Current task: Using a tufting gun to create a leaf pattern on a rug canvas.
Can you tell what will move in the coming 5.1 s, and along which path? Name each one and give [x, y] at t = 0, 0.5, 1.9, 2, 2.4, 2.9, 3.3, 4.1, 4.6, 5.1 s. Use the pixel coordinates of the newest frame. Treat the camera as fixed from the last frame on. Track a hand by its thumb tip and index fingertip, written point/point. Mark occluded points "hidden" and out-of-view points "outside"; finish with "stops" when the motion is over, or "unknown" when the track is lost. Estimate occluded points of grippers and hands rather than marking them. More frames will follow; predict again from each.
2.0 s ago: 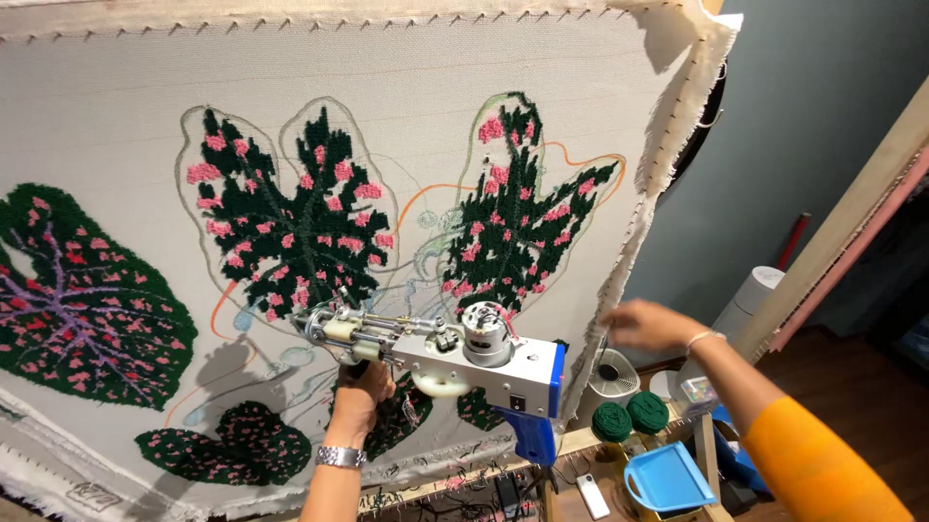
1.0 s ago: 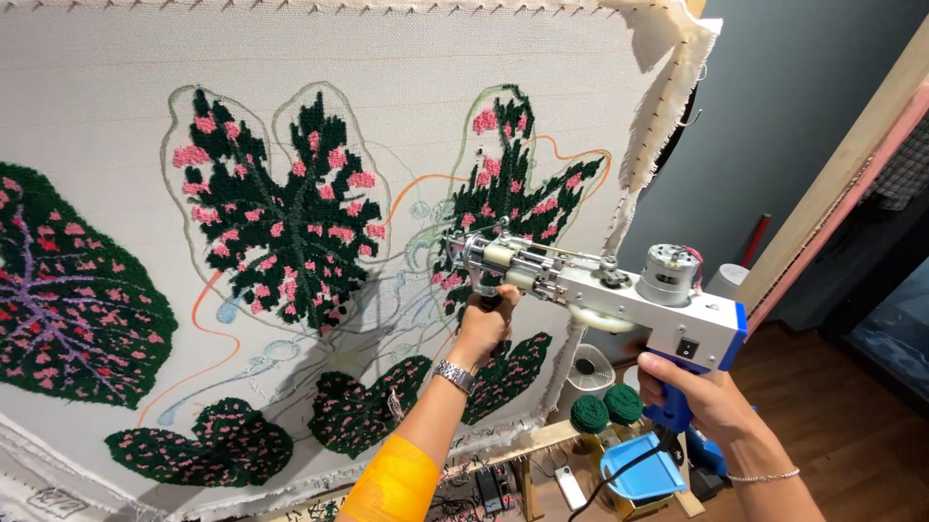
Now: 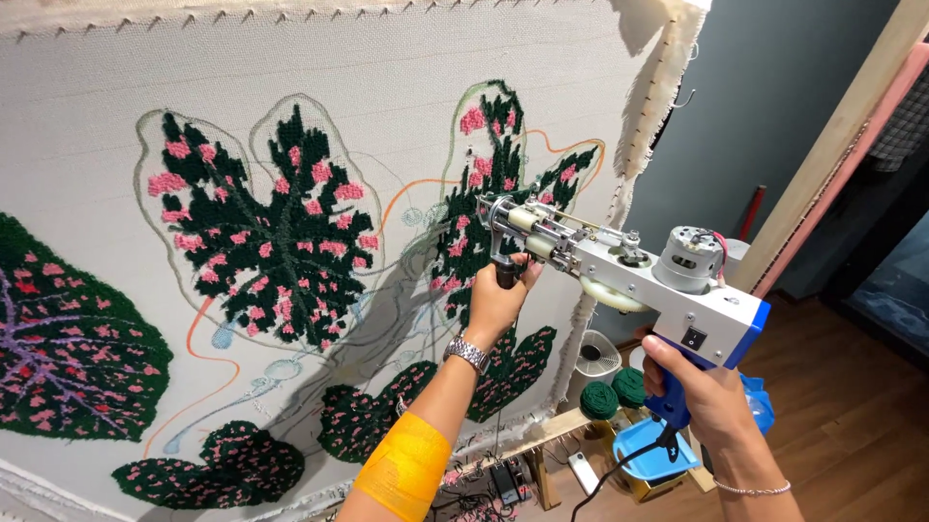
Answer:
white and blue tufting gun: [639, 283] [626, 281] [561, 302] [562, 304] [592, 316] [589, 312] [540, 300] [531, 301] [537, 294] [598, 297]
left hand: [538, 268]/[528, 264] [528, 266]/[518, 265] [485, 264]/[481, 269] [484, 264]/[480, 270] [501, 282]/[501, 287] [502, 276]/[502, 282] [483, 266]/[482, 276] [464, 258]/[461, 263] [467, 245]/[462, 253] [509, 281]/[510, 273]
right hand: [649, 341]/[644, 342] [632, 334]/[634, 336] [542, 353]/[546, 360] [543, 355]/[545, 360] [596, 388]/[595, 385] [590, 379]/[578, 364] [532, 376]/[534, 356] [515, 370]/[513, 363] [520, 360]/[517, 353] [600, 371]/[589, 358]

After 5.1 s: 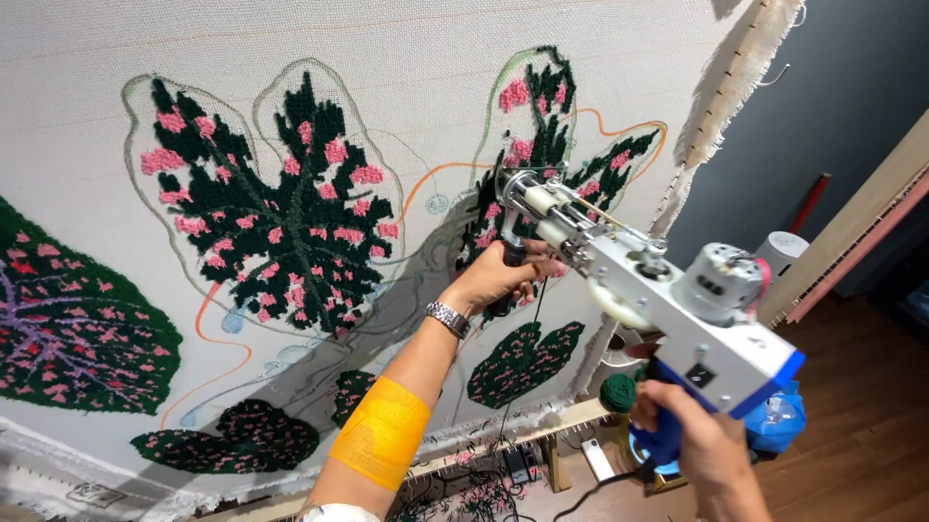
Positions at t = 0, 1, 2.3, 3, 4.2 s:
white and blue tufting gun: [656, 297] [670, 298] [592, 282] [609, 269] [628, 236]
left hand: [552, 269]/[552, 258] [556, 279]/[560, 284] [524, 240]/[524, 247] [535, 222]/[531, 225] [542, 192]/[549, 200]
right hand: [652, 384]/[640, 366] [676, 389]/[658, 370] [581, 360]/[573, 349] [590, 352]/[578, 337] [612, 323]/[603, 313]

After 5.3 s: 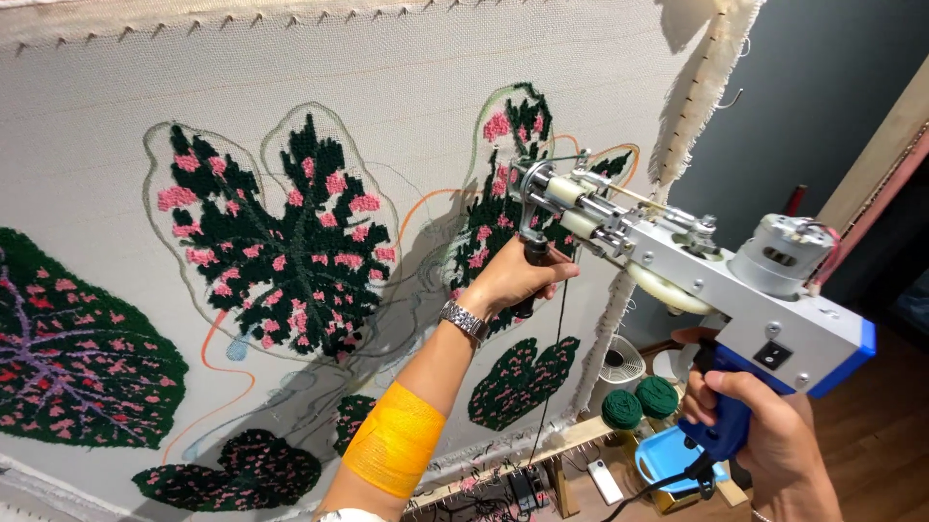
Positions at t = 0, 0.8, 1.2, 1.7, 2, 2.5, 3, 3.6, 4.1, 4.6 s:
white and blue tufting gun: [700, 278] [659, 299] [607, 293] [583, 298] [586, 294] [579, 296] [585, 299] [699, 310] [702, 306] [681, 302]
left hand: [576, 273]/[565, 273] [561, 301]/[555, 300] [538, 274]/[539, 278] [513, 266]/[515, 274] [517, 258]/[512, 272] [513, 261]/[498, 294] [517, 263]/[502, 290] [583, 279]/[585, 280] [545, 256]/[534, 228] [497, 230]/[483, 200]
right hand: [716, 375]/[682, 337] [675, 385]/[661, 374] [615, 376]/[606, 355] [572, 373]/[565, 364] [575, 366]/[565, 358] [575, 374]/[567, 364] [580, 379]/[578, 382] [712, 406]/[685, 373] [713, 399]/[679, 368] [698, 393]/[666, 361]

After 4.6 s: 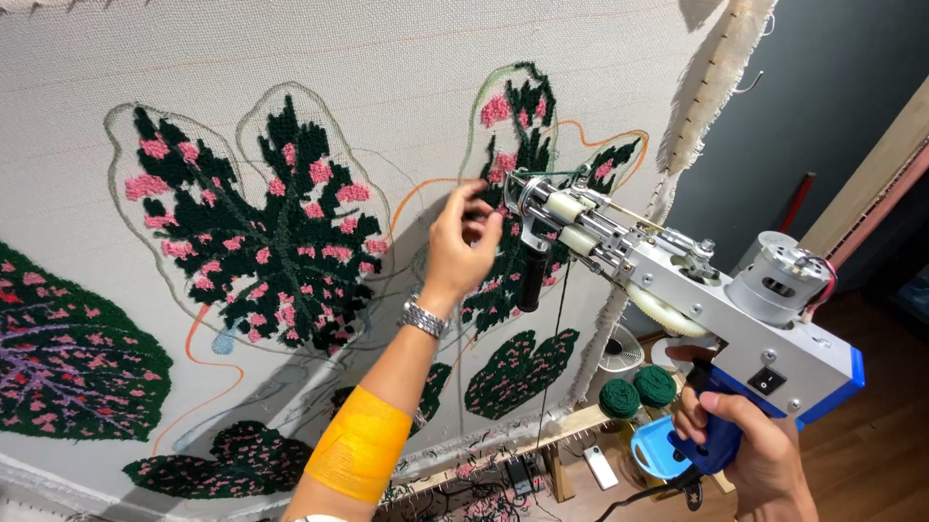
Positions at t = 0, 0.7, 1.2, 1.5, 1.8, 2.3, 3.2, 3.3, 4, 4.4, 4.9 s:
white and blue tufting gun: [694, 297] [689, 291] [690, 289] [680, 280] [626, 276] [611, 277] [622, 258] [623, 257] [625, 226] [664, 230] [738, 259]
left hand: [498, 217]/[483, 184] [571, 279]/[565, 286] [571, 282]/[559, 289] [577, 269]/[570, 277] [549, 252]/[547, 260] [537, 237]/[537, 236] [529, 237]/[542, 231] [541, 219]/[535, 221] [541, 192]/[534, 190] [557, 215]/[551, 213] [608, 239]/[614, 241]
right hand: [709, 396]/[675, 359] [711, 397]/[676, 366] [714, 394]/[682, 363] [702, 380]/[678, 366] [635, 371]/[622, 345] [596, 362]/[587, 349] [606, 346]/[595, 336] [608, 341]/[595, 333] [609, 319]/[596, 310] [664, 339]/[651, 342] [758, 383]/[720, 334]

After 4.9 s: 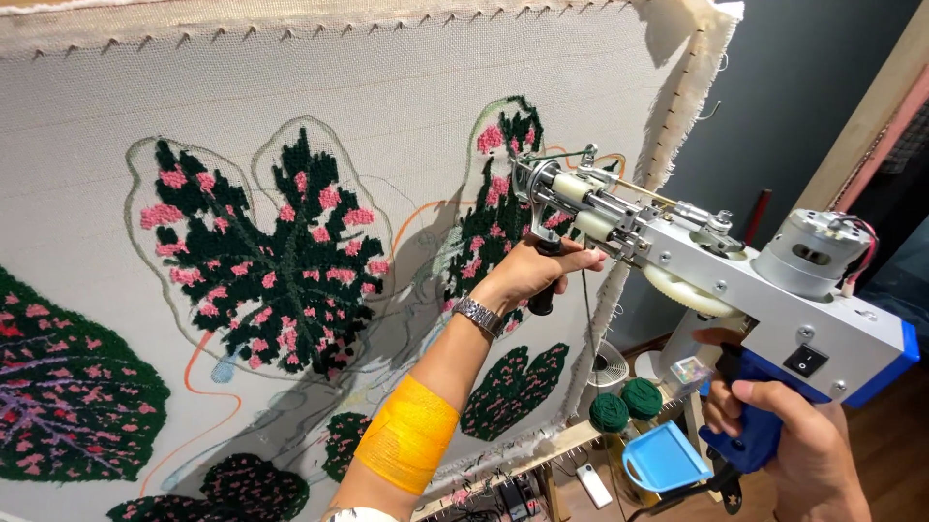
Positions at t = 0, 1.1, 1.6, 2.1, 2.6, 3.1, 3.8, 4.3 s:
white and blue tufting gun: [714, 273] [678, 295] [668, 287] [674, 292] [697, 287] [689, 284] [631, 270] [608, 276]
left hand: [594, 259]/[599, 260] [521, 290]/[529, 266] [557, 275]/[556, 273] [564, 282]/[564, 280] [582, 272]/[581, 274] [579, 272]/[579, 275] [546, 253]/[542, 251] [530, 253]/[529, 253]
right hand: [742, 387]/[703, 343] [714, 397]/[680, 363] [698, 387]/[669, 352] [704, 395]/[672, 360] [727, 393]/[698, 364] [719, 387]/[693, 362] [639, 363]/[621, 336] [608, 360]/[597, 347]

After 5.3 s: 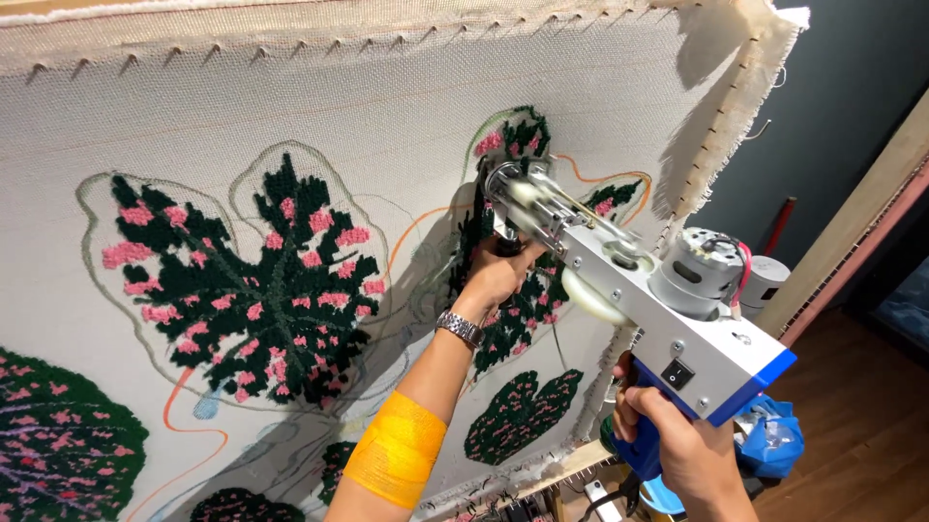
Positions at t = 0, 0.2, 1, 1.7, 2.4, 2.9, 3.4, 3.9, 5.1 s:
white and blue tufting gun: [633, 287] [650, 281] [745, 307] [706, 309] [648, 295] [631, 298] [670, 311] [732, 329] [647, 306]
left hand: [546, 241]/[534, 264] [555, 241]/[545, 258] [613, 275]/[591, 272] [590, 296]/[586, 304] [560, 267]/[559, 276] [550, 264]/[552, 271] [563, 281]/[556, 280] [599, 298]/[600, 308] [556, 275]/[559, 285]
right hand: [635, 391]/[622, 371] [652, 388]/[628, 365] [777, 429]/[727, 382] [741, 423]/[709, 395] [664, 408]/[641, 375] [633, 406]/[617, 384] [691, 423]/[667, 388] [765, 447]/[734, 406] [658, 416]/[638, 387]

